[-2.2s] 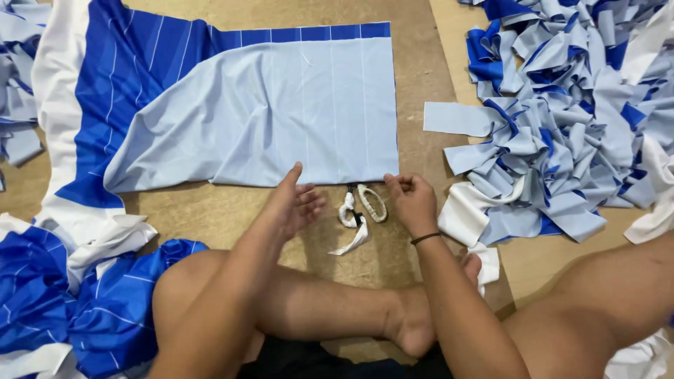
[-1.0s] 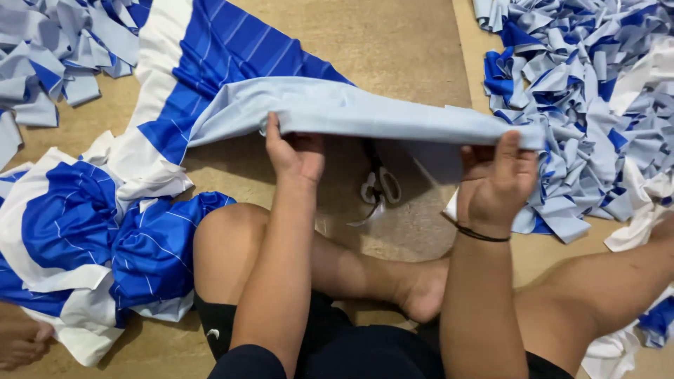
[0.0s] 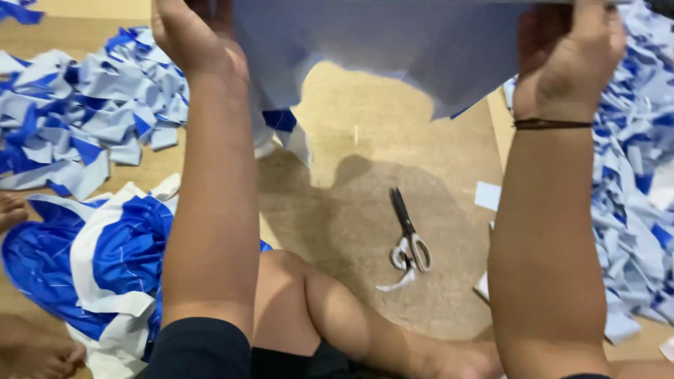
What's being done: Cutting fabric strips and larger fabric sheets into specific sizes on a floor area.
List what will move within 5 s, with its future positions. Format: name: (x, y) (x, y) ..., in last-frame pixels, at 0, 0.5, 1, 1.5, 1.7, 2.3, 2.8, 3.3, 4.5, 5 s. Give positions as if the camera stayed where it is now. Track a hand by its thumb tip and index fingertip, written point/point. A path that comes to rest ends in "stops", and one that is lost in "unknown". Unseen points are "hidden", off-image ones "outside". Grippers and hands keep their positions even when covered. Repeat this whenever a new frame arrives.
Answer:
light blue fabric sheet with dark blue band: (369, 42) (336, 126) (339, 153) (335, 152) (327, 149) (323, 146) (329, 144) stops
scissors with cloth-wrapped handles: (408, 232) (408, 232) (408, 232) (408, 232) (408, 232) (408, 232) (408, 232) (408, 232) (408, 232) (444, 250)
right hand: outside/(572, 1) (456, 137)/(451, 139) (435, 188)/(434, 193) (430, 201)/(430, 208) (430, 206)/(430, 212) (443, 199)/(454, 205) (402, 216)/(429, 196) (414, 226)/(439, 209) (421, 230)/(454, 211) (424, 276)/(455, 249)

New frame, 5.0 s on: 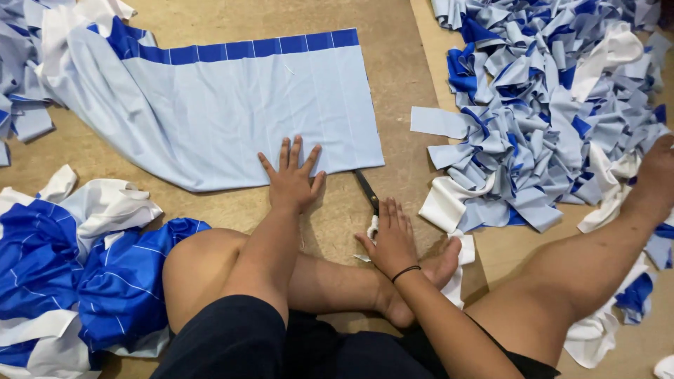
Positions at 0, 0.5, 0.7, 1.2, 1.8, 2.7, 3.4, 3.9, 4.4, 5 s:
scissors with cloth-wrapped handles: (375, 205) (380, 210) (381, 212) (383, 209) (367, 198) (365, 193) (362, 181) (357, 155) (352, 147) (348, 120)
left hand: (323, 174)/(318, 147) (324, 175)/(319, 147) (325, 173)/(320, 144) (326, 170)/(321, 142) (332, 151)/(322, 134) (345, 161)/(328, 119) (345, 162)/(328, 119) (346, 164)/(328, 122) (343, 163)/(327, 121) (340, 166)/(328, 122)
right hand: (359, 236)/(385, 202) (380, 238)/(391, 225) (385, 242)/(392, 232) (384, 227)/(386, 233) (359, 209)/(368, 224) (352, 203)/(364, 221) (347, 192)/(362, 210) (345, 168)/(359, 189) (339, 160)/(353, 178) (334, 129)/(350, 151)

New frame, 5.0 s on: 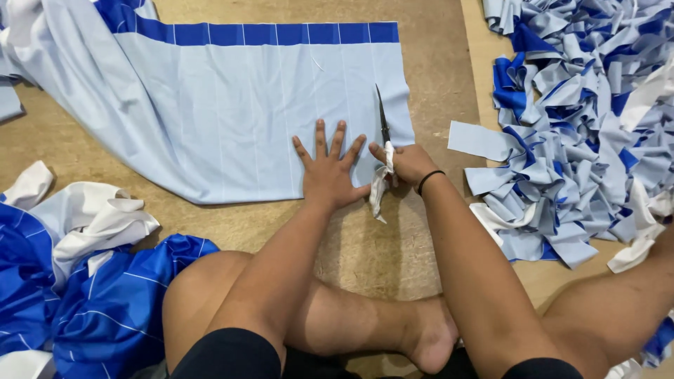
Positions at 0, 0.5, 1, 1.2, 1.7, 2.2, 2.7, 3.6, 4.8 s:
scissors with cloth-wrapped handles: (385, 135) (385, 117) (379, 92) (382, 94) (380, 74) (379, 55) (468, 117) (503, 216) (472, 258)
light blue strip with dark blue tip: hidden hidden (391, 57) (391, 57) (391, 57) (391, 57) (487, 99) (518, 167) (518, 167)
left hand: (373, 189)/(362, 136) (375, 187)/(363, 132) (378, 193)/(363, 141) (380, 195)/(364, 142) (381, 194)/(365, 141) (381, 195)/(366, 142) (385, 195)/(370, 140) (378, 189)/(362, 137) (373, 184)/(361, 142)
right hand: (370, 147)/(384, 171) (365, 133)/(386, 156) (370, 114)/(381, 136) (369, 116)/(384, 138) (366, 97)/(386, 126) (361, 82)/(384, 105) (448, 118)/(457, 143) (429, 216)/(425, 221) (377, 188)/(386, 195)

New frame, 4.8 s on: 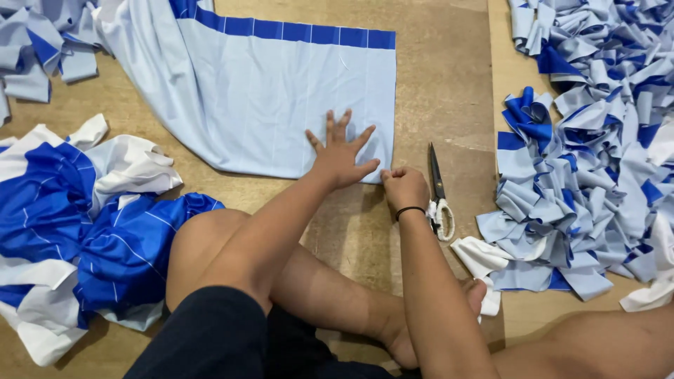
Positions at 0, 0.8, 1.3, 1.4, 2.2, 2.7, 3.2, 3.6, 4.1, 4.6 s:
light blue fabric sheet with dark blue band: (269, 93) (277, 92) (453, 176) (454, 188) (358, 78) (323, 84) (306, 100) (305, 102) stops
left hand: (377, 164)/(372, 126) (271, 142)/(281, 145) (248, 118)/(263, 99) (250, 122)/(267, 109) outside (237, 122)/(220, 110) (249, 165)/(232, 163) (247, 172)/(227, 170) (250, 159)/(213, 172) (358, 167)/(349, 137)
right hand: (382, 172)/(390, 181) (443, 163)/(454, 149) outside outside (517, 40)/(517, 42) (439, 146)/(447, 144) (413, 175)/(421, 170) (412, 174)/(420, 170) (409, 174)/(418, 172) (415, 168)/(425, 164)

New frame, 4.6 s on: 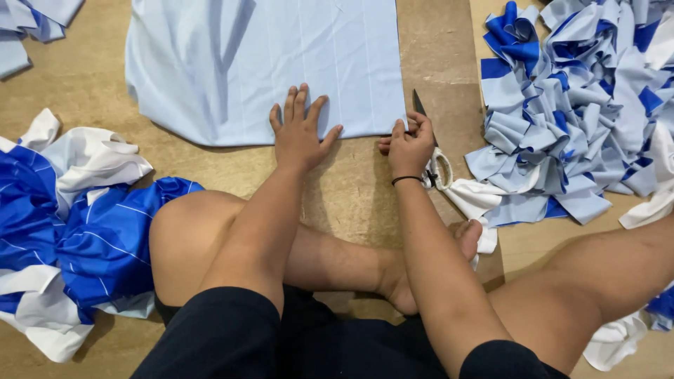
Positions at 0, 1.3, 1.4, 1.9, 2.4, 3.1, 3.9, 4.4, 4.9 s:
scissors with cloth-wrapped handles: (433, 147) (420, 139) (422, 137) (430, 143) (387, 185) (369, 145) (357, 115) (347, 94) (346, 75)
left hand: (338, 126)/(323, 94) (345, 140)/(321, 102) (345, 139)/(320, 102) (346, 139)/(321, 102) (344, 137)/(320, 102) (349, 135)/(324, 99) stops
right hand: (399, 119)/(409, 113) (425, 174)/(437, 162) (427, 176)/(439, 163) (439, 175)/(435, 174) (386, 220)/(387, 217) (372, 188)/(385, 206) (365, 159)/(382, 180) (362, 138)/(377, 161) (359, 118)/(377, 143)

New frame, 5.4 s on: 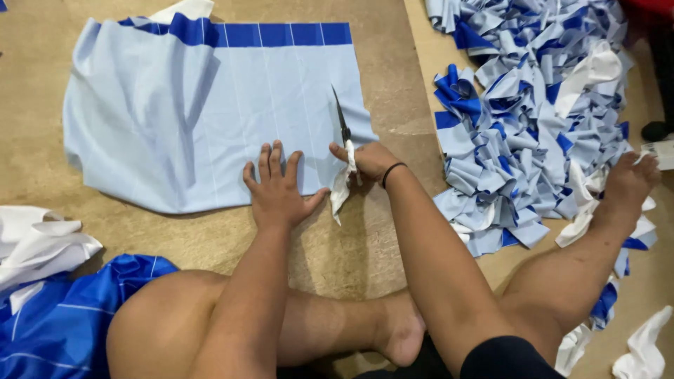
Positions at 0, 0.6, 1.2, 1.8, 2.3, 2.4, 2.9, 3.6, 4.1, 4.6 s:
scissors with cloth-wrapped handles: (347, 135) (339, 117) (338, 91) (333, 78) (330, 67) (328, 64) (399, 98) (429, 194) (444, 201) (444, 201)
light blue strip with dark blue tip: hidden (337, 61) (337, 61) (337, 61) (337, 61) (337, 61) (414, 85) (451, 150) stops
left hand: (324, 190)/(295, 152) (324, 190)/(294, 153) (325, 190)/(296, 152) (327, 197)/(298, 158) (326, 196)/(298, 158) (327, 196)/(298, 158) (326, 196)/(298, 157) (330, 206)/(299, 166) (332, 200)/(304, 161) (293, 177)/(304, 181)
right hand: (329, 151)/(350, 173) (323, 128)/(343, 148) (321, 107)/(342, 128) (319, 97)/(342, 119) (316, 86)/(339, 105) (316, 81)/(341, 102) (374, 122)/(396, 141) (421, 211)/(426, 207) (348, 199)/(364, 195) (344, 182)/(343, 184)

